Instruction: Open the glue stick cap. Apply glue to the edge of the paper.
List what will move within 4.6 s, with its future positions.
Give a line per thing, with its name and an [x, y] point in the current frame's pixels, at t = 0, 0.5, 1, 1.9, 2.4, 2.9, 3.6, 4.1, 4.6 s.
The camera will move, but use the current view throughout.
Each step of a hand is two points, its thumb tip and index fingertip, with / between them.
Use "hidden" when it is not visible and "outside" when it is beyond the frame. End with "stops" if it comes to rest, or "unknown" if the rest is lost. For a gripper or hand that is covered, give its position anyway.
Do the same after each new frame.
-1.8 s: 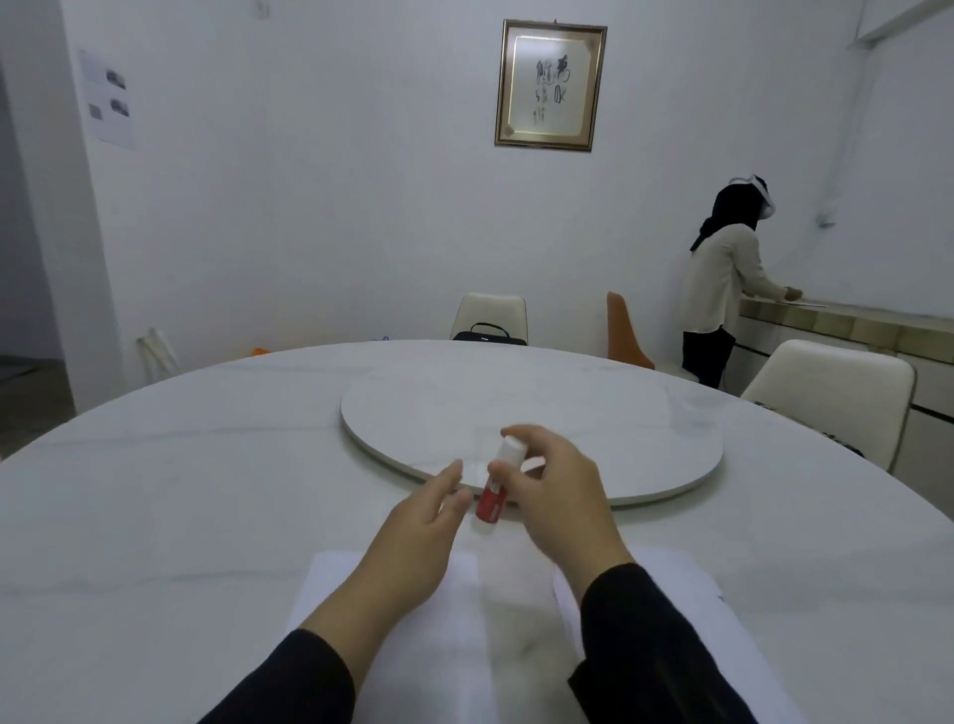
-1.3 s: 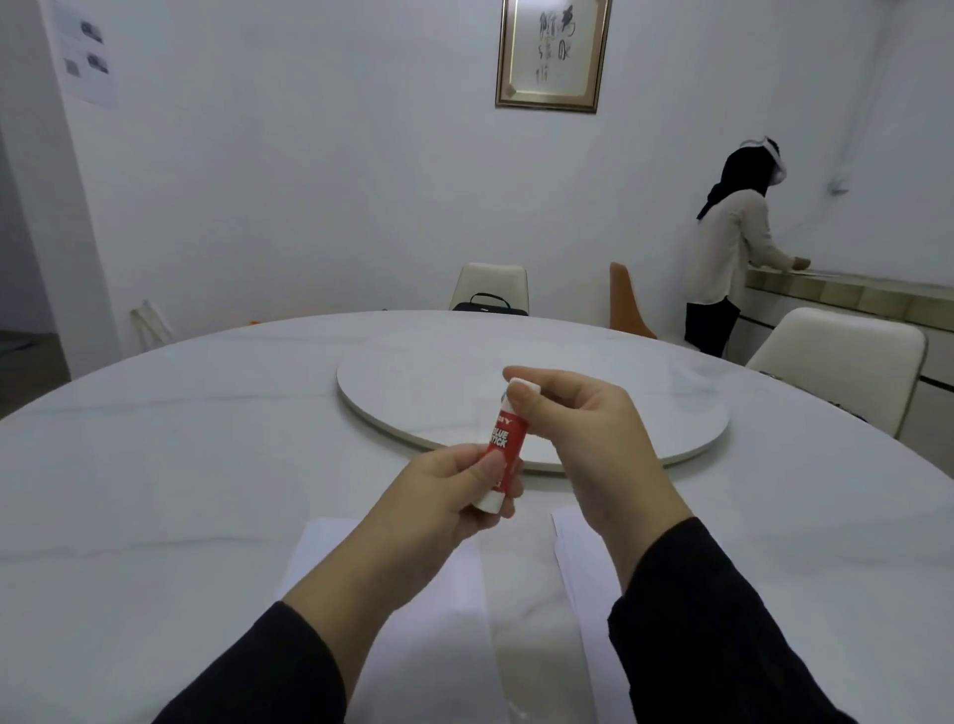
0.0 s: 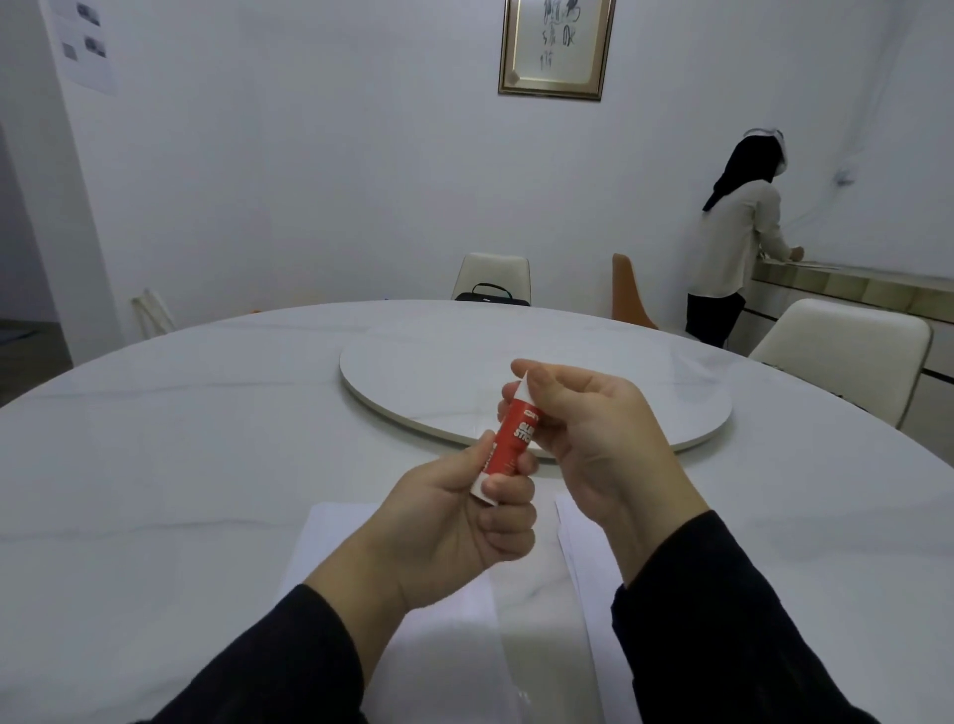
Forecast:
red and white glue stick: [510, 442] [507, 447] [495, 438] [459, 429] [468, 428] [464, 417] [471, 415] [467, 414] [480, 414]
small white glue cap: [528, 388] [524, 394] [502, 382] [537, 419] [528, 477] hidden hidden hidden hidden
left hand: [504, 429]/[533, 466] [503, 421]/[522, 465] [491, 418]/[522, 461] [455, 412]/[483, 452] [461, 421]/[488, 415] [469, 408]/[477, 405] [475, 410]/[482, 404] [471, 412]/[480, 402] [474, 412]/[493, 403]
right hand: [525, 368]/[514, 369] [512, 389]/[505, 398] [509, 375]/[498, 371] [518, 414]/[521, 398] [531, 479]/[513, 467] [446, 461]/[479, 445] [468, 458]/[459, 470] [495, 436]/[466, 483] [500, 441]/[498, 531]

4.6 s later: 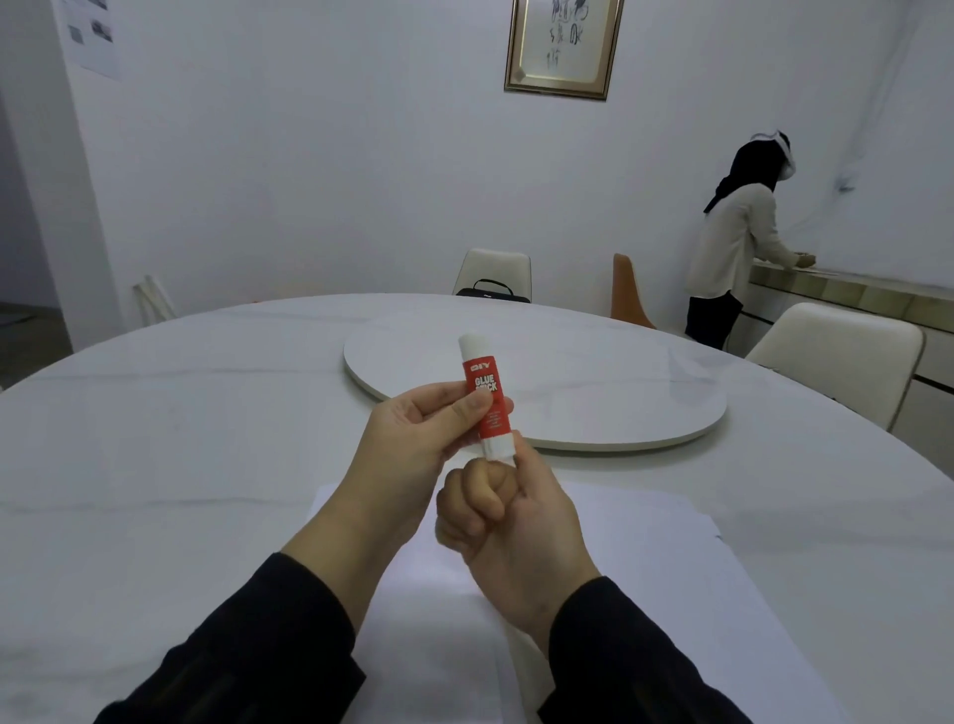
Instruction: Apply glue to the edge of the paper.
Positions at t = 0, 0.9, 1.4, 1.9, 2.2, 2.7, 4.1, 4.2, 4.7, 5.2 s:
red and white glue stick: [486, 397] [559, 401] [610, 405] [614, 400] [577, 434] [524, 467] [712, 583] [713, 571] [554, 445] [506, 475]
white paper sheet: [417, 597] [417, 597] [385, 602] [449, 578] [457, 605] [456, 605] [419, 625] [409, 619] [384, 581] [382, 572]
left hand: [481, 395]/[498, 389] [464, 431]/[437, 396] [380, 483]/[387, 481] [455, 443]/[467, 448] [469, 480]/[487, 447] [493, 559]/[494, 484] [448, 621]/[468, 526] [449, 592]/[487, 521] [453, 597]/[475, 520] [476, 595]/[475, 503]
right hand: [504, 425]/[501, 507] [584, 405]/[571, 418] [633, 413]/[611, 426] [642, 397]/[622, 410] [614, 400]/[585, 413] [525, 454]/[520, 460] [789, 569]/[707, 539] [755, 529]/[712, 534] [555, 427]/[556, 426] [501, 473]/[499, 468]

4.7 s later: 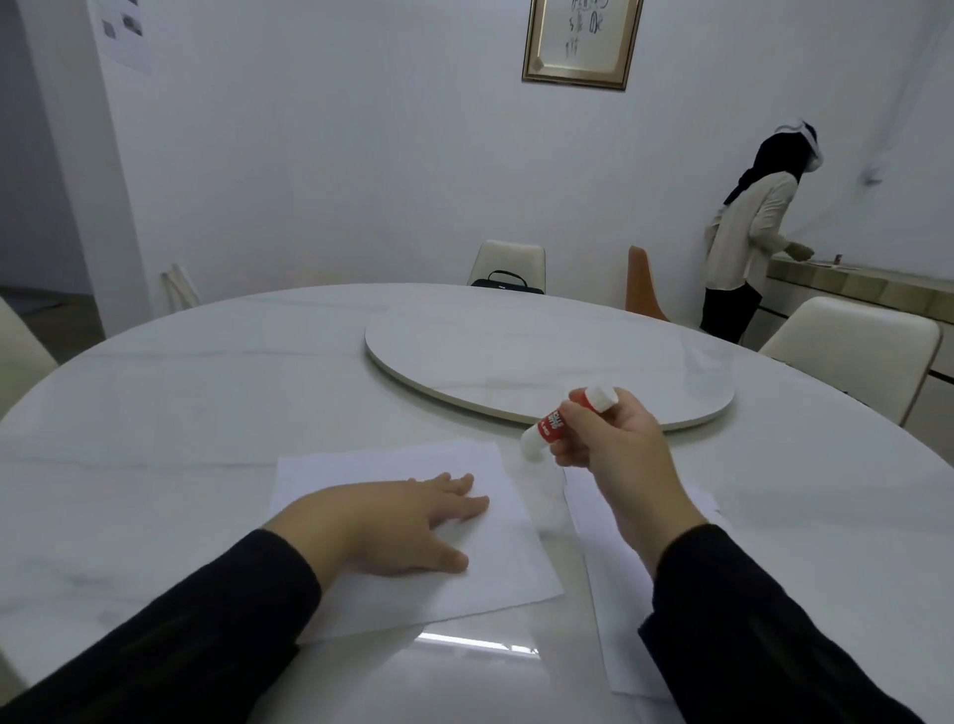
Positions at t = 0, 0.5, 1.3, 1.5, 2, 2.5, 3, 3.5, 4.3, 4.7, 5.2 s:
red and white glue stick: [563, 419] [516, 447] [629, 455] [651, 448] [613, 459] [503, 401] [459, 429] [535, 529] [590, 460] [538, 416] [476, 430]
white paper sheet: [410, 530] [409, 522] [421, 528] [421, 525] [446, 531] [454, 530] [439, 537] [443, 539] [401, 523] [409, 516] [400, 513]
thin stack of white paper: hidden hidden hidden hidden [555, 569] [500, 613] [486, 616] [496, 622] [446, 628] stops
left hand: [469, 554]/[489, 489] [489, 552]/[489, 474] [474, 560]/[511, 496] [475, 529]/[436, 475] [465, 536]/[454, 463] [476, 533]/[447, 452] [475, 532]/[445, 452] [475, 534]/[444, 454] [461, 507]/[457, 464] [468, 528]/[476, 468] [470, 534]/[471, 469]
right hand: [565, 403]/[565, 402] [513, 446]/[512, 441] [629, 431]/[617, 441] [652, 432]/[640, 433] [609, 441]/[598, 444] [505, 395]/[504, 391] [467, 427]/[464, 422] [533, 516]/[528, 514] [594, 443]/[576, 447] [534, 409]/[532, 401] [486, 427]/[479, 426]

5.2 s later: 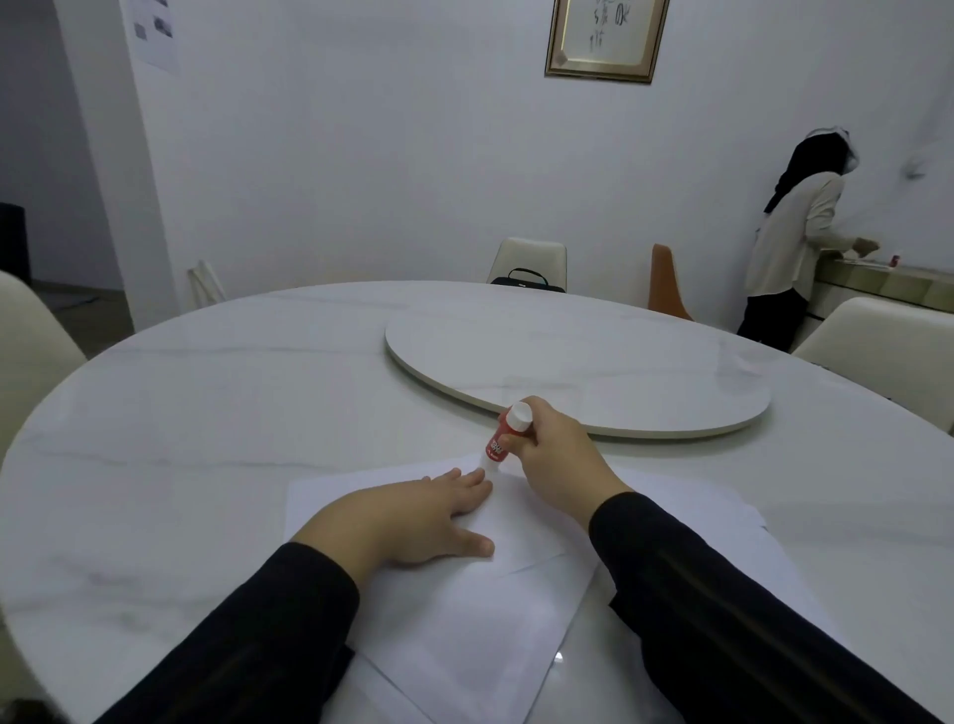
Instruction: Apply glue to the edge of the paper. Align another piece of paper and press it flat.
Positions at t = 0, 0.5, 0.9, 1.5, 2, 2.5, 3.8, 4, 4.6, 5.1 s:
red and white glue stick: [505, 436] [572, 517] [659, 376] [599, 453] stops
white paper sheet: [425, 522] [427, 530] [435, 540] [428, 537] [449, 554] [481, 611] stops
white paper sheet with torn edge: [701, 515] [701, 515] [701, 515] [701, 515] [720, 546] [770, 488] [471, 502] [464, 510] [464, 518] [464, 525]
left hand: [494, 542]/[495, 474] [493, 539]/[496, 472] [495, 566]/[513, 490] [490, 567]/[519, 493] [491, 573]/[525, 501] [482, 435]/[500, 427] [368, 474]/[358, 478] [357, 484]/[351, 481] [364, 486]/[353, 484] [366, 490]/[357, 487]
right hand: [511, 431]/[504, 429] [560, 502]/[552, 502] [639, 388]/[648, 369] [578, 458]/[604, 425] [699, 562]/[695, 509] [768, 405]/[806, 401] [557, 491]/[566, 501] [551, 501]/[562, 512] [550, 503]/[568, 526] [549, 509]/[581, 532]

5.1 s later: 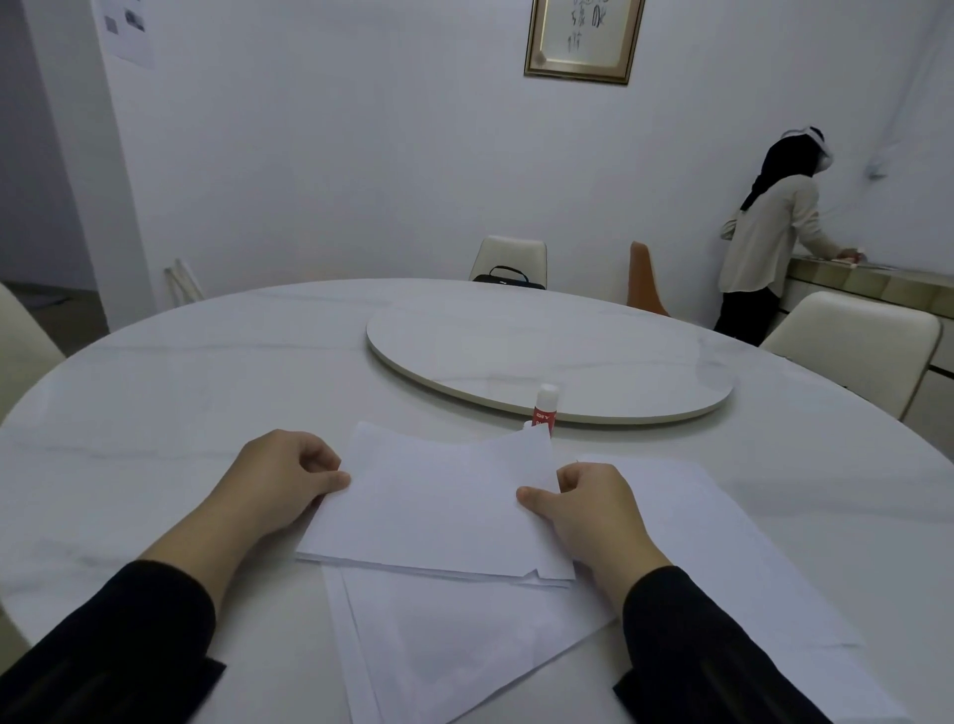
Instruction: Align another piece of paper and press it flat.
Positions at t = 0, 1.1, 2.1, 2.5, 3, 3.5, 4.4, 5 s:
white paper sheet with torn edge: [440, 503] [434, 516] [453, 521] [458, 522] [461, 529] [459, 526] [456, 525] [565, 409]
left hand: [348, 475]/[339, 472] [347, 479]/[342, 474] [450, 545]/[450, 460] [439, 549]/[441, 460] [438, 557]/[446, 464] [439, 557]/[445, 462] [437, 556]/[440, 456] [391, 463]/[410, 453]
right hand: [520, 488]/[549, 507] [517, 500]/[545, 493] [467, 561]/[494, 467] [504, 576]/[518, 474] [503, 532]/[517, 482] [541, 460]/[546, 466] [542, 476]/[546, 485] [664, 413]/[670, 420]

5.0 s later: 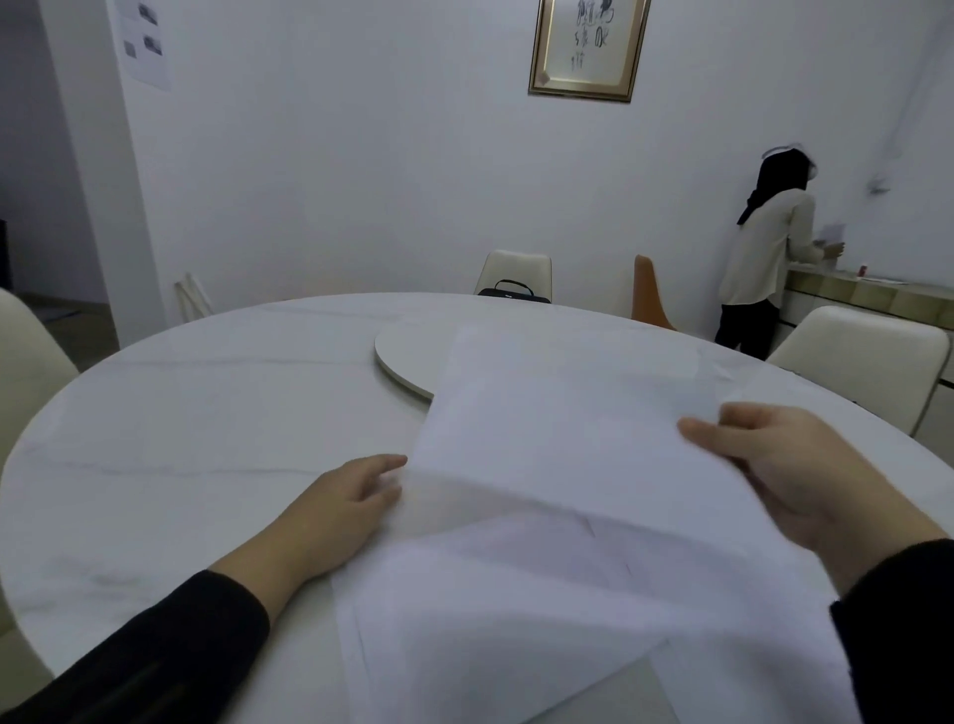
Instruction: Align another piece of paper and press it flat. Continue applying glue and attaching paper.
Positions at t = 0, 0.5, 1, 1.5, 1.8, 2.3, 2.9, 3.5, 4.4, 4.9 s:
red and white glue stick: [553, 441] [553, 441] [553, 441] [553, 441] [553, 441] [562, 425] [611, 445] [532, 456] [639, 471] [612, 466]
white paper sheet with torn edge: [581, 433] [606, 423] [617, 418] stops
thin stack of white paper: [484, 620] [484, 620] [484, 620] [484, 620] [487, 607] [426, 547] [429, 545] [409, 539] [415, 548] [448, 570]
left hand: [402, 481]/[421, 470] [407, 503]/[426, 479] [406, 501]/[426, 481] [408, 501]/[427, 482] [447, 583]/[463, 517] [373, 501]/[422, 502] [498, 566]/[493, 493] [494, 528]/[493, 473] [489, 516]/[495, 454] [472, 526]/[446, 467]

